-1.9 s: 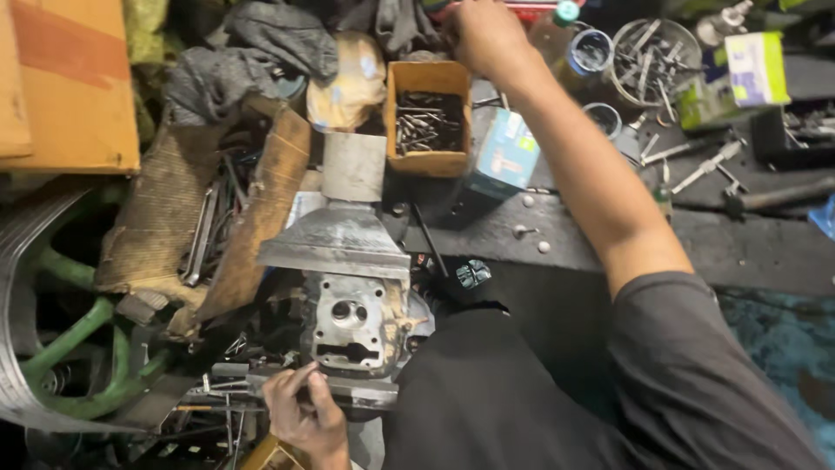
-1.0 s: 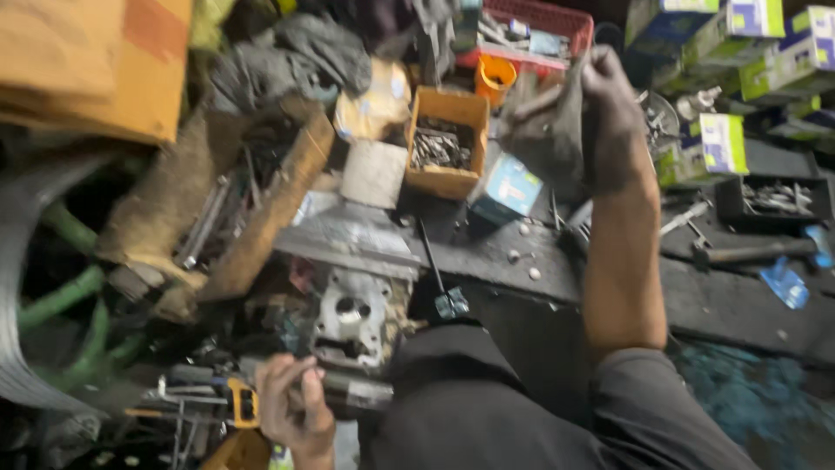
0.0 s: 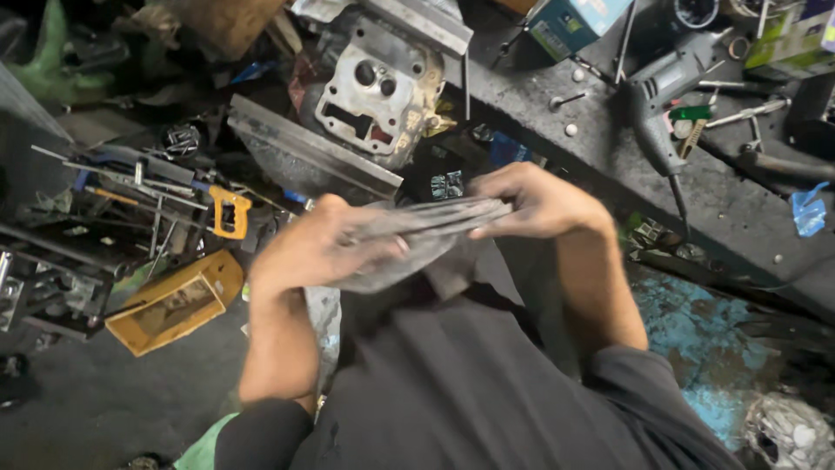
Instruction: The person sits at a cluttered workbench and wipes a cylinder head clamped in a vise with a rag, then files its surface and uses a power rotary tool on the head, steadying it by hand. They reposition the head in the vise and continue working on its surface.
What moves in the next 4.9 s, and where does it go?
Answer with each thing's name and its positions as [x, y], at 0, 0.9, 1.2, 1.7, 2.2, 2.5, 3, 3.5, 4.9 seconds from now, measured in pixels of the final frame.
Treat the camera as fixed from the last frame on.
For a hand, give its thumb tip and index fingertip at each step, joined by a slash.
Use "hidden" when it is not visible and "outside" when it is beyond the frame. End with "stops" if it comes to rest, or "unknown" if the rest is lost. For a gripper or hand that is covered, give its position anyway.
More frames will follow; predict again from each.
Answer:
grey cloth rag: [415, 238] [412, 97] [425, 154] [409, 110] [443, 146] [386, 80] [388, 80] [420, 104] [516, 31]
left hand: [391, 249]/[408, 225] [332, 149]/[342, 143] [343, 147]/[349, 145] [344, 149]/[350, 150] [343, 147]/[346, 142] [312, 138]/[297, 115] [300, 131]/[278, 112] [296, 130]/[290, 117] [248, 109]/[217, 110]
right hand: [478, 245]/[478, 223] [435, 143]/[421, 112] [417, 136]/[412, 153] [413, 102]/[391, 99] [453, 155]/[468, 141] [431, 90]/[387, 79] [412, 106]/[399, 97] [446, 134]/[435, 108] [536, 22]/[524, 31]

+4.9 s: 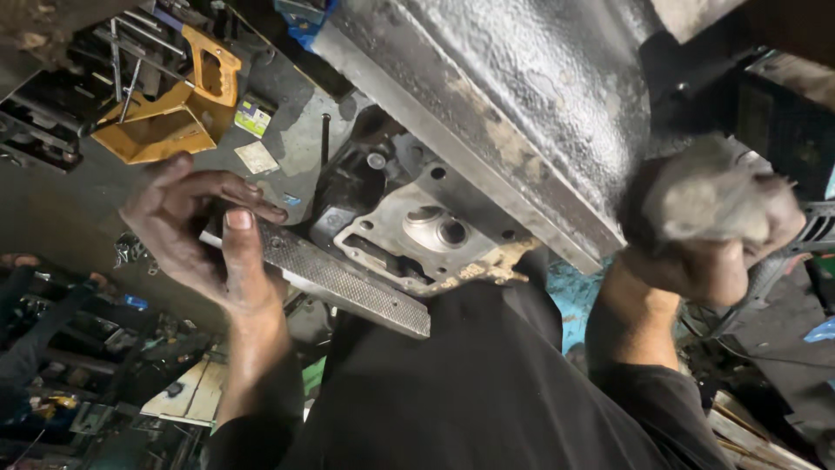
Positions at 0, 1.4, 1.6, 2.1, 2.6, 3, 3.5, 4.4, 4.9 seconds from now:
grey cloth rag: [705, 193] [538, 314] [503, 304] [700, 302] hidden hidden hidden outside [632, 461]
left hand: [232, 204]/[181, 166] [290, 289]/[277, 296] [281, 289]/[267, 293] [228, 257]/[183, 232] [287, 278]/[275, 213] [264, 298]/[254, 221] [292, 286]/[271, 217] [469, 404]/[466, 413] [558, 388]/[569, 390]
right hand: [744, 223]/[716, 202] [586, 323]/[584, 266] [590, 273]/[587, 247] [768, 274]/[785, 254] [628, 217]/[624, 165] [660, 207]/[702, 179] [710, 223]/[713, 238] [515, 414]/[526, 398] [614, 420]/[610, 400]

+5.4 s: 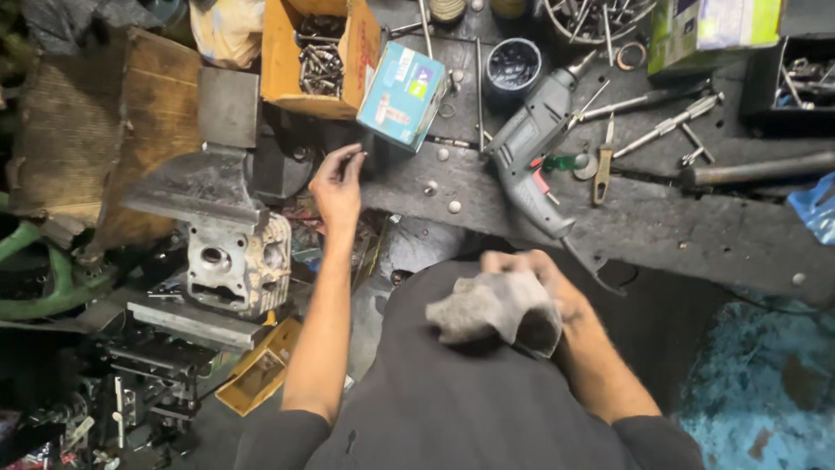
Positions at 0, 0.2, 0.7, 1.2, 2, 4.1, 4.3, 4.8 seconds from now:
grey cloth rag: [496, 311] [504, 254] [520, 208] [533, 204] [663, 150] stops
steel engine valve: [359, 154] [374, 184] [536, 184] [556, 175] [526, 254] hidden hidden [571, 229]
left hand: [360, 153]/[352, 138] [379, 180]/[372, 172] [535, 239]/[548, 234] [579, 256]/[586, 237] [494, 271]/[532, 261] [452, 262]/[467, 219] [439, 240]/[445, 227] [556, 237]/[556, 239]
right hand: [531, 298]/[518, 298] [483, 276]/[480, 266] [531, 247]/[527, 229] [555, 232]/[558, 215] [560, 9]/outside outside [557, 144]/[532, 115] [640, 229]/[564, 171]

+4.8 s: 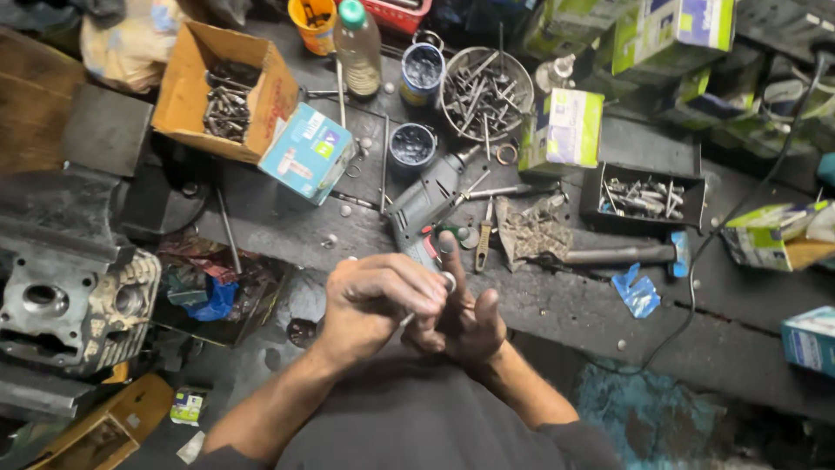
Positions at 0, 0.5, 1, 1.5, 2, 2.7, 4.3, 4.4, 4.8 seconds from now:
steel engine valve: [431, 298] [451, 268] [449, 268] [368, 291] [308, 347] [299, 392] hidden hidden [179, 410]
left hand: [429, 302]/[427, 304] [437, 281]/[457, 274] [449, 271]/[444, 274] [388, 298]/[346, 299] [324, 354]/[285, 350] [309, 407]/[280, 387] unknown
right hand: [501, 299]/[446, 242] [512, 315]/[472, 241] [473, 320]/[474, 234] [386, 314]/[400, 266] [352, 379]/[380, 282] [360, 419]/[368, 346] [363, 395]/[376, 387] [351, 389]/[364, 382] [228, 407]/[252, 387]

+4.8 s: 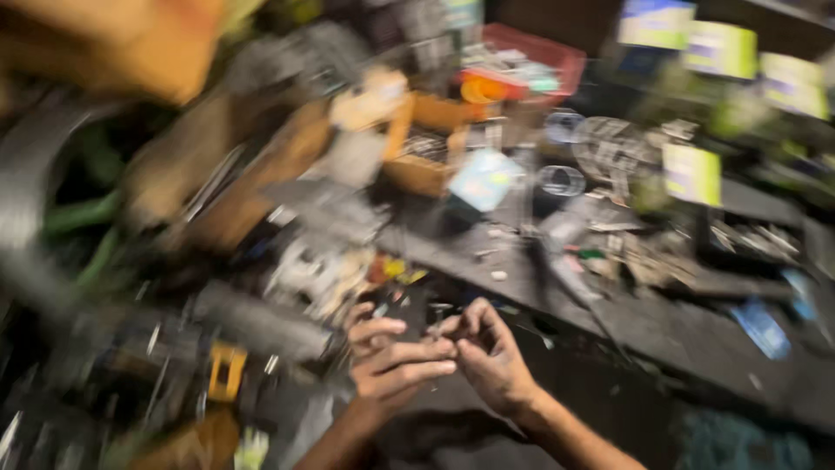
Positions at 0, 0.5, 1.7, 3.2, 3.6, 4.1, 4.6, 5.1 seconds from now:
steel engine valve: [436, 333] hidden [294, 259] stops
left hand: [439, 363]/[444, 357] outside outside [265, 467]/[306, 432] outside/[290, 440] [233, 453]/[278, 417] [277, 437]/[318, 403] [239, 401]/[280, 372]
right hand: [457, 344]/[471, 334] [321, 292]/[340, 264] [310, 270]/[297, 258] [333, 268]/[288, 254] [342, 263]/[295, 257] [336, 263]/[292, 257] [341, 264]/[291, 254] [332, 267]/[290, 251]

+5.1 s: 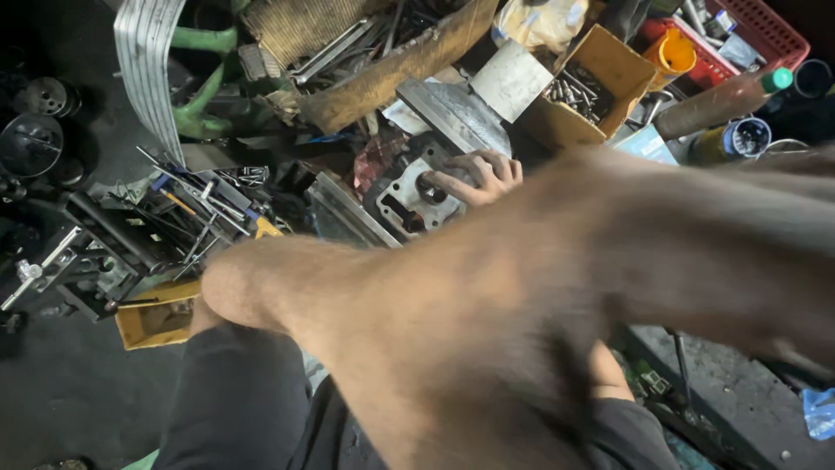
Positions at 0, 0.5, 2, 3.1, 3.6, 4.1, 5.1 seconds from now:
steel engine valve: [427, 183] [426, 184] [419, 198] [404, 196] hidden hidden [402, 192]
left hand: outside/[742, 456] [391, 163]/[397, 157] [443, 255]/[445, 200] [419, 237]/[426, 191] unknown
right hand: [455, 204]/[427, 172] [463, 218]/[429, 183] [466, 221]/[448, 218] [444, 216]/[437, 209] [434, 208]/[427, 200] [438, 211]/[426, 207] [449, 212]/[428, 209]

